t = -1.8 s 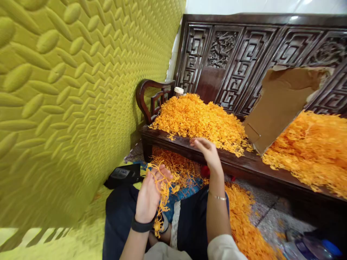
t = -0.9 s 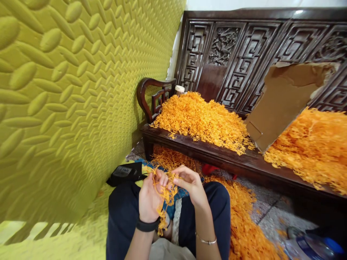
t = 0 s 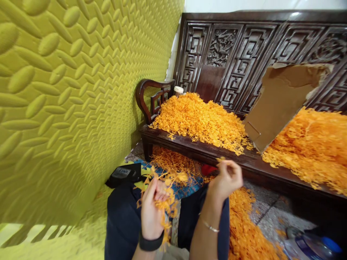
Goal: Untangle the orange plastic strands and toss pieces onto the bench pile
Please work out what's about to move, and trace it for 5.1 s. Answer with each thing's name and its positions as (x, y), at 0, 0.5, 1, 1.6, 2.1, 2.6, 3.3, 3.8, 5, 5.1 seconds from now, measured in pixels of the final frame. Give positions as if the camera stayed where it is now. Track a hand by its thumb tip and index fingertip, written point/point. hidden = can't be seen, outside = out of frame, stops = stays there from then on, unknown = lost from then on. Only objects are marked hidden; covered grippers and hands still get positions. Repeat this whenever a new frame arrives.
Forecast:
tangled bunch of orange plastic strands: (167, 196) (162, 193) (162, 190) (173, 184) (156, 191) (163, 184) (168, 178) (170, 190) (171, 199) (171, 201)
left hand: (158, 176)/(158, 192) (144, 171)/(153, 171) (143, 173)/(150, 182) (156, 181)/(158, 197) (135, 179)/(143, 185) (139, 186)/(146, 209) (127, 176)/(145, 183) (147, 182)/(151, 171) (174, 188)/(173, 192) (179, 188)/(177, 192)
right hand: (222, 162)/(223, 165) (205, 125)/(211, 123) (166, 180)/(167, 180) (186, 172)/(183, 174) (217, 120)/(234, 111) (176, 170)/(172, 165) (196, 168)/(200, 161) (176, 176)/(174, 168) (175, 178)/(176, 180) (180, 176)/(182, 178)

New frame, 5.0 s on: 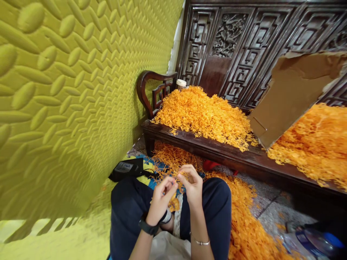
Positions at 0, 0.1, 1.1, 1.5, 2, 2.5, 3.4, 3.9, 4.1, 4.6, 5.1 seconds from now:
tangled bunch of orange plastic strands: (173, 194) (174, 196) (170, 184) (167, 183) (170, 196) (175, 199) (165, 183) (172, 188) (173, 192) (167, 185) (163, 184)
small orange plastic piece: hidden hidden hidden hidden (178, 184) (257, 152) hidden hidden hidden hidden hidden
left hand: (177, 183)/(176, 187) (182, 183)/(180, 188) (170, 178)/(168, 177) (167, 176)/(166, 175) (173, 180)/(172, 182) (169, 187)/(170, 188) (162, 175)/(161, 175) (168, 178)/(169, 180) (176, 179)/(174, 182) (160, 177)/(161, 175) (154, 176)/(154, 168)
right hand: (178, 174)/(179, 175) (183, 172)/(185, 173) (222, 112)/(233, 105) (188, 154)/(183, 152) (174, 175)/(179, 174) (257, 152)/(267, 158) (168, 180)/(170, 168) (175, 174)/(175, 176) (182, 172)/(181, 175) (273, 103)/(279, 99) (167, 172)/(164, 164)

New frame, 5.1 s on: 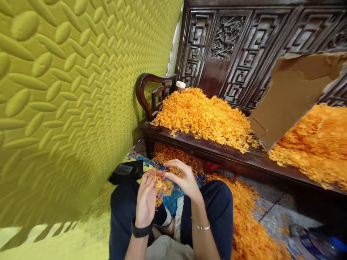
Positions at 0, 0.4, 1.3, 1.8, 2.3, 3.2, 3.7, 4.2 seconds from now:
tangled bunch of orange plastic strands: (163, 188) (163, 191) (164, 193) (158, 187) (163, 188) (169, 210) (170, 212) (186, 211)
small orange plastic piece: hidden hidden (178, 184) (223, 156) hidden hidden hidden hidden
left hand: (153, 179)/(154, 171) (158, 181)/(158, 172) (173, 189)/(169, 192) (168, 190)/(165, 194) (154, 180)/(155, 175) (177, 191)/(169, 176) (181, 193)/(177, 196) (193, 194)/(192, 206)
right hand: (166, 175)/(163, 167) (166, 188)/(164, 181) (182, 178)/(179, 182) (233, 155)/(228, 156) (207, 143)/(207, 138) (174, 184)/(175, 181) (182, 182)/(182, 185) (200, 174)/(198, 178)

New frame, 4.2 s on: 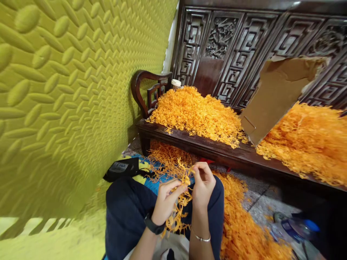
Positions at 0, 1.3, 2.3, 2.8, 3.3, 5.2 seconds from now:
tangled bunch of orange plastic strands: (179, 201) (160, 183) (180, 199) (208, 224) (157, 202) (161, 181)
small orange plastic piece: hidden hidden (196, 158) (246, 174) (266, 92) hidden
left hand: (187, 185)/(185, 196) (162, 173)/(166, 173) (184, 182)/(188, 193) (210, 206)/(217, 224) (156, 183)/(159, 182) (152, 173)/(156, 167)
right hand: (193, 167)/(191, 171) (175, 143)/(173, 140) (197, 154)/(196, 156) (239, 171)/(240, 175) (235, 104)/(227, 101) (230, 119)/(238, 110)

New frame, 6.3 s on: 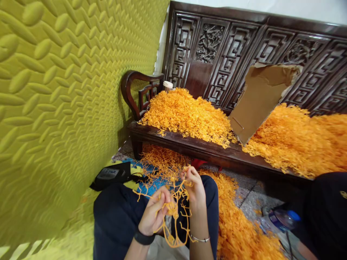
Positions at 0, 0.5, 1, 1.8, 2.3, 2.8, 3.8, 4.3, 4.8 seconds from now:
tangled bunch of orange plastic strands: (173, 208) (193, 221) (143, 201) (146, 195) (139, 227) (136, 209) (146, 193) (160, 208) (142, 191)
small orange plastic piece: (187, 169) (217, 176) (269, 119) hidden hidden hidden hidden hidden hidden
small orange plastic piece: hidden hidden hidden hidden hidden hidden hidden (174, 183) (248, 120)
left hand: (166, 194)/(166, 203) (184, 216)/(190, 230) (124, 196)/(126, 196) (129, 187)/(136, 187) (130, 193)/(127, 198) (120, 191)/(124, 195) (137, 184)/(144, 184) (156, 188)/(160, 200) (124, 183)/(132, 182)
right hand: (187, 170)/(188, 174) (221, 175)/(216, 181) (214, 126)/(209, 124) (161, 180)/(159, 176) (220, 163)/(219, 164) unknown

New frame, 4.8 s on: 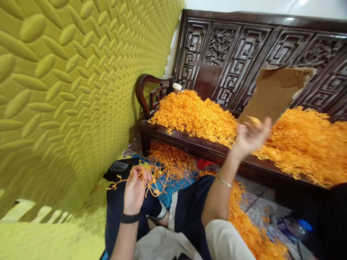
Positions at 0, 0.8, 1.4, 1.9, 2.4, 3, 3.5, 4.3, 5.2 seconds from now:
tangled bunch of orange plastic strands: (150, 179) (152, 172) (153, 176) (136, 167) (146, 172) (153, 178) (157, 181) (155, 182) (177, 175)
small orange plastic piece: hidden hidden hidden (159, 229) (252, 107) hidden hidden hidden hidden
left hand: (136, 170)/(142, 171) (147, 167)/(152, 155) (145, 168)/(157, 162) (118, 166)/(133, 156) (122, 164)/(130, 160) (128, 165)/(132, 181) (132, 167)/(136, 186) (124, 170)/(126, 192) (154, 187)/(157, 176)
right hand: (226, 123)/(226, 119) (158, 178)/(156, 170) (158, 182)/(154, 184) (165, 209)/(160, 220) (217, 122)/(214, 118) (167, 174)/(166, 173) (163, 177)/(164, 179) (180, 168)/(171, 167) (199, 167)/(203, 165)

